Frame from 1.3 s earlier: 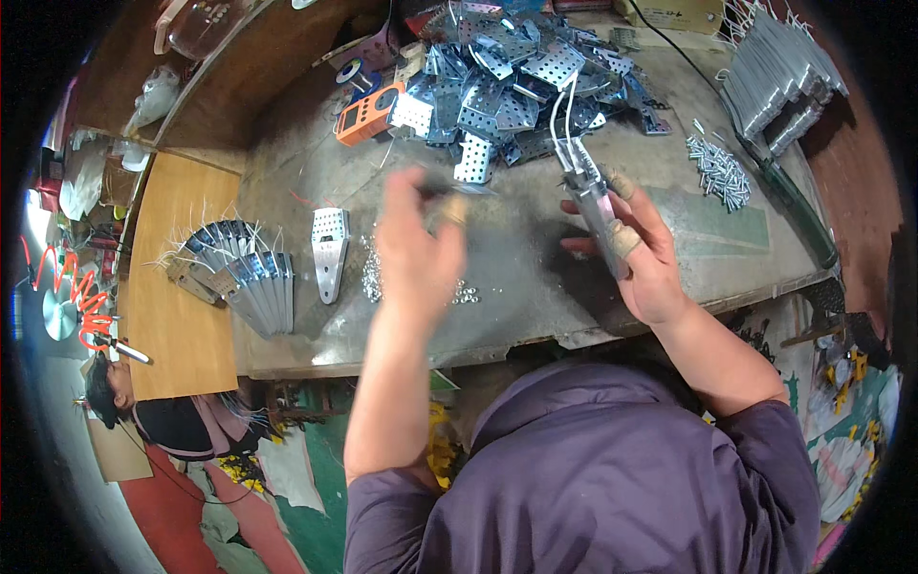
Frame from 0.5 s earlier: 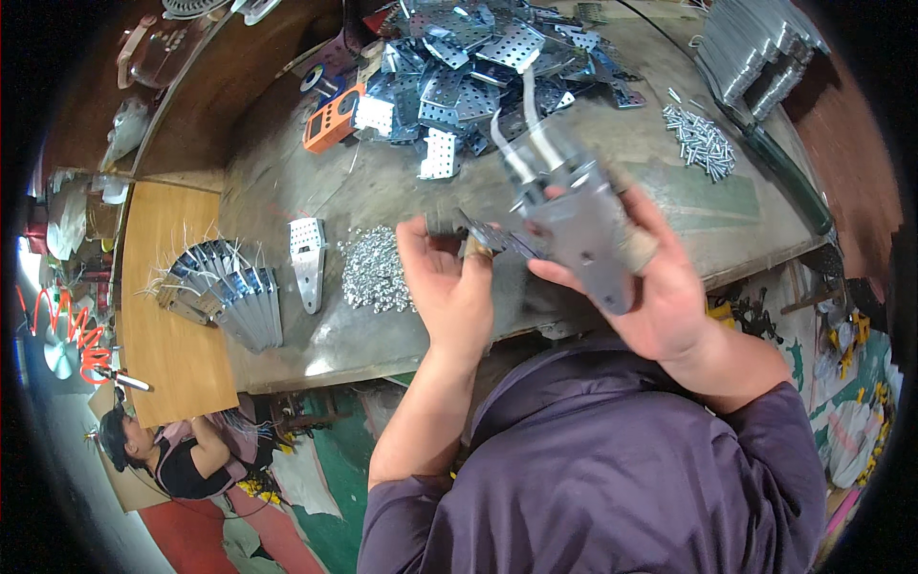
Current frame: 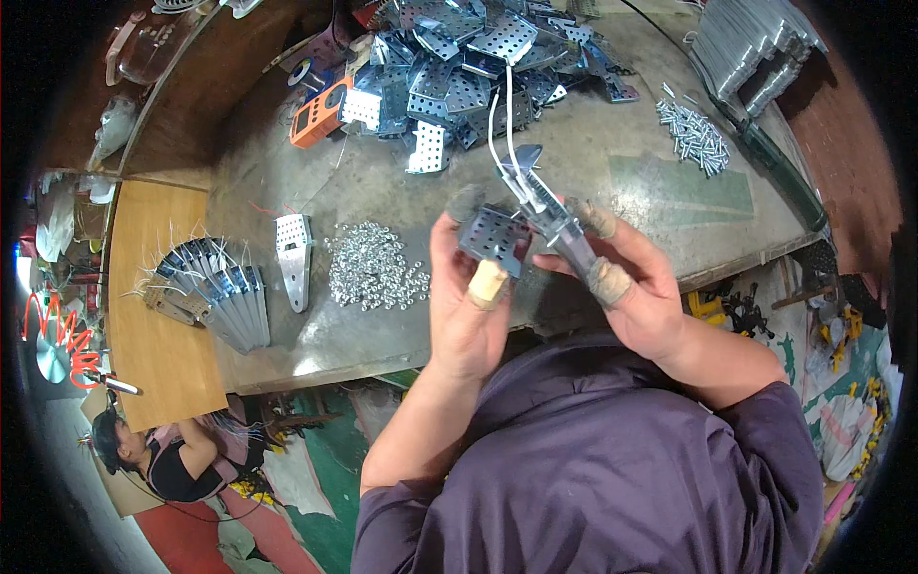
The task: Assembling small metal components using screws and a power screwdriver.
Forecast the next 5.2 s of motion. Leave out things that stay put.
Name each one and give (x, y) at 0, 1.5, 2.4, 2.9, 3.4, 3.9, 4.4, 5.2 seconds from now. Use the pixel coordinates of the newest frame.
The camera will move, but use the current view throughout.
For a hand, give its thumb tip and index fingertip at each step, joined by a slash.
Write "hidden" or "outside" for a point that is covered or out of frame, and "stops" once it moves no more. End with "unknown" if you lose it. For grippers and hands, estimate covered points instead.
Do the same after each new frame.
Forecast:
green power screwdriver: (783, 172) (774, 159) (636, 206) (638, 208) (640, 210) (644, 214) (645, 212) (669, 219)
triangular metal heating element with white wires: (562, 234) (531, 308) (535, 309) (534, 312) (533, 313) (534, 311) (535, 313) (525, 276)
perforated metal plate: (495, 237) (498, 268) (506, 270) (503, 274) (504, 273) (501, 272) (501, 271) (538, 317)
left hand: (492, 270)/(468, 201) (520, 291)/(480, 242) (530, 297)/(478, 240) (435, 295)/(421, 265) (491, 298)/(473, 284) (513, 310)/(493, 289) (518, 303)/(494, 286) (557, 339)/(508, 287)
right hand: (594, 274)/(566, 201) (781, 172)/(775, 151) (692, 170)/(665, 174) (694, 173)/(666, 171) (696, 172)/(663, 172) (703, 180)/(669, 179) (693, 171)/(662, 172) (723, 182)/(694, 181)

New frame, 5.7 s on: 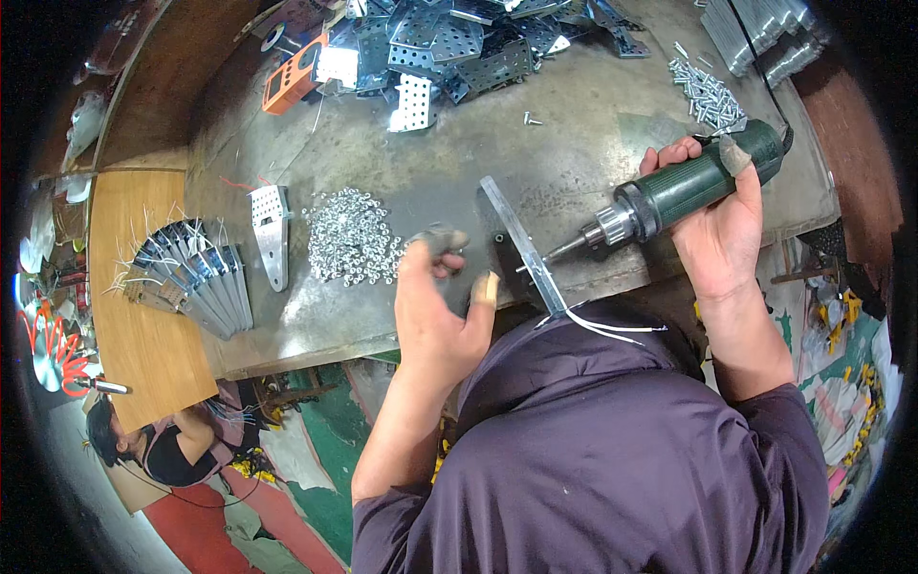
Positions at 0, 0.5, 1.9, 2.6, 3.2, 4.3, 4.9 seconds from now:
green power screwdriver: (688, 187) (687, 184) (680, 188) (680, 184) (808, 146) (795, 146) (795, 146)
triangular metal heating element with white wires: (525, 247) (524, 246) (521, 248) (522, 247) (530, 281) hidden hidden
left hand: (490, 282)/(448, 234) (501, 270)/(467, 243) (510, 287)/(474, 281) (506, 278)/(497, 266) (493, 274)/(511, 237) (230, 305)/(178, 310) (349, 246)/(312, 227)
right hand: (733, 149)/(702, 148) (732, 145)/(703, 143) (730, 149)/(689, 142) (732, 145)/(694, 144) (819, 147)/(766, 127) (809, 103)/(814, 71) unknown

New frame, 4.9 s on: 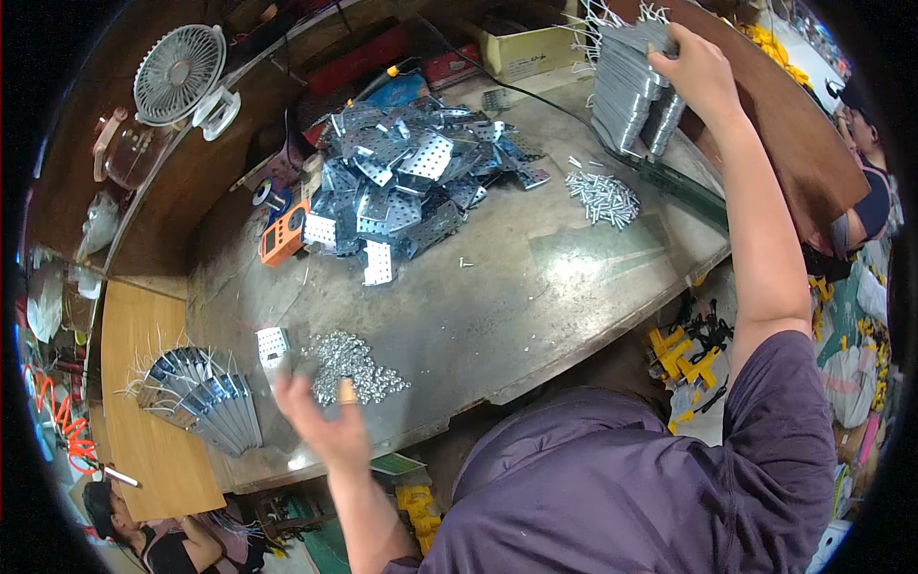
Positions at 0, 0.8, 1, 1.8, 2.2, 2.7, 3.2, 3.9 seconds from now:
triangular metal heating element with white wires: (648, 36) (414, 356) (444, 354) (484, 360) (486, 364) (487, 365) (485, 366) (497, 381)
perforated metal plate: hidden (417, 172) (450, 269) (463, 320) (464, 324) (465, 322) stops
left hand: (342, 379)/(313, 366) (388, 357)/(387, 330) (430, 350)/(422, 323) (447, 343)/(472, 328) (449, 348)/(470, 330) (452, 347)/(472, 328) (455, 349)/(464, 328) (488, 359)/(478, 328)
right hand: (648, 45)/(670, 38) (452, 181)/(436, 161) (474, 254)/(450, 241) (579, 175)/(565, 165) (597, 221)/(579, 209) (536, 305)/(534, 297) (561, 267)/(555, 239) (477, 354)/(472, 342)

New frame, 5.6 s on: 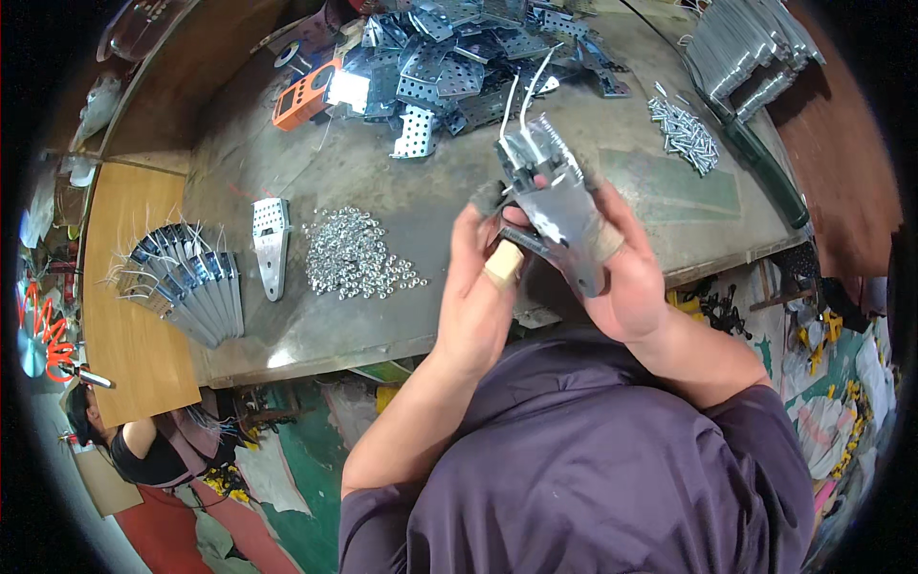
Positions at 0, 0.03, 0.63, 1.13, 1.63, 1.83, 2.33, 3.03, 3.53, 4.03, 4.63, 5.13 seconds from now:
green power screwdriver: (766, 172) (766, 172) (766, 172) (766, 172) (756, 152) (756, 151) (645, 194) stops
triangular metal heating element with white wires: (562, 222) (556, 218) (520, 242) (518, 273) (517, 289) stops
perforated metal plate: (552, 151) (530, 146) (497, 208) (488, 229) (496, 242) (497, 243) (497, 248) (500, 245) (503, 247) (499, 247) stops
perforated metal plate: (522, 238) (522, 242) (473, 228) (472, 232) (478, 246) (480, 247) stops
left hand: (518, 249)/(489, 197) (525, 253)/(495, 193) (478, 248)/(442, 198) (497, 254)/(444, 209) (498, 262)/(461, 217) (496, 261)/(451, 205) (497, 268)/(475, 214) (499, 272)/(452, 220) (420, 300)/(416, 262) (479, 278)/(458, 262) (485, 284)/(460, 269) (473, 273)/(445, 255)
right hand: (590, 218)/(561, 162) (583, 226)/(557, 165) (547, 273)/(524, 219) (522, 321)/(511, 247) (766, 185)/(779, 157) (766, 175)/(739, 152) (696, 149)/(663, 152) (685, 161)/(657, 161) (691, 160)/(664, 160) stops

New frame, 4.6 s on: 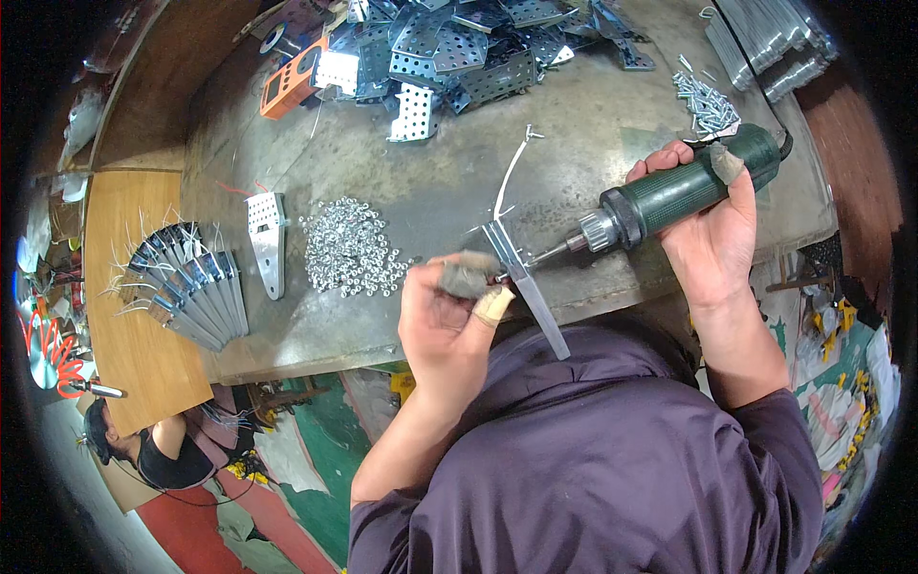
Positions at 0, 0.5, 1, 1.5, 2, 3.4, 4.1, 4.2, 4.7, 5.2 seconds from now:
green power screwdriver: (677, 192) (678, 194) (671, 195) (674, 193) (674, 194) (713, 223) (693, 215) stops
triangular metal heating element with white wires: (532, 293) (531, 294) (531, 294) (533, 293) (532, 295) (534, 269) stops
perforated metal plate: (511, 243) (509, 245) (506, 247) (510, 246) (506, 246) (560, 312) stops
perforated metal plate: (499, 248) (497, 250) (493, 251) (497, 250) (493, 250) (550, 316) stops
left hand: (497, 289)/(469, 274) (483, 279)/(452, 258) (479, 283)/(463, 259) (494, 281)/(472, 259) (514, 287)/(488, 270) (568, 341)/(522, 284) (421, 292)/(418, 267) (461, 290)/(451, 270) (521, 298)/(496, 283) (536, 306)/(522, 306)
right hand: (726, 156)/(693, 151) (733, 158)/(694, 150) (730, 155)/(689, 151) (731, 157)/(694, 150) (729, 155)/(692, 151) (764, 180)/(728, 174) (742, 172)/(709, 170) stops

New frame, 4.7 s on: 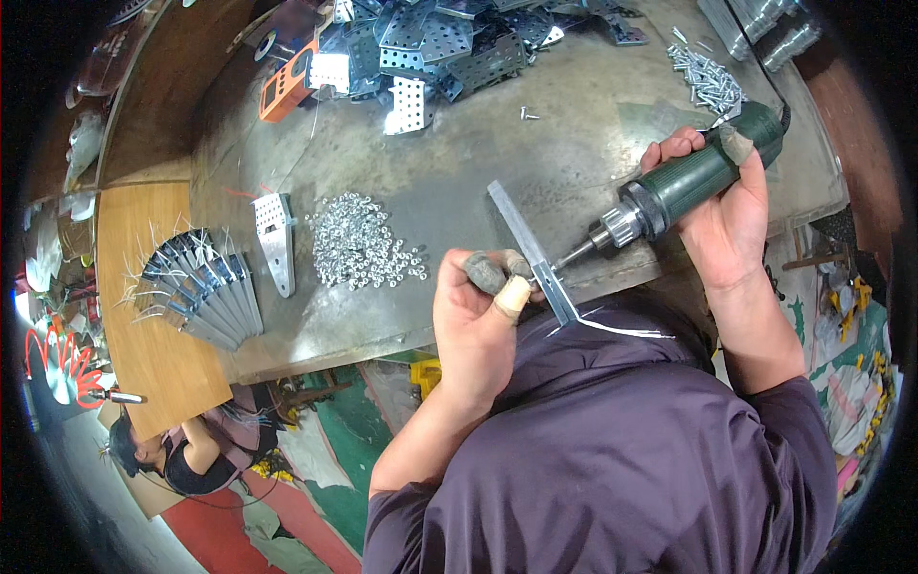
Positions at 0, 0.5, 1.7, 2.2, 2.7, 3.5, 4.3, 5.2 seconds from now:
green power screwdriver: (688, 179) (690, 178) hidden (758, 82) stops
triangular metal heating element with white wires: (532, 253) (532, 252) (184, 343) (177, 357) (198, 338) hidden hidden hidden
fanned stack of wired metal assemblies: (202, 287) (202, 287) (202, 287) (202, 287) (202, 287) (185, 266) (184, 265) (172, 272)
shiny triangular assembly with red wires: (275, 243) (275, 243) (275, 243) (275, 243) (275, 243) (275, 243) (275, 243) (288, 206)
left hand: (522, 281)/(496, 268) (539, 289)/(524, 290) (205, 339)/(169, 356) (195, 349)/(169, 374) (227, 336)/(192, 349) (195, 286)/(205, 261) (192, 286)/(203, 266) (307, 226)/(264, 214)

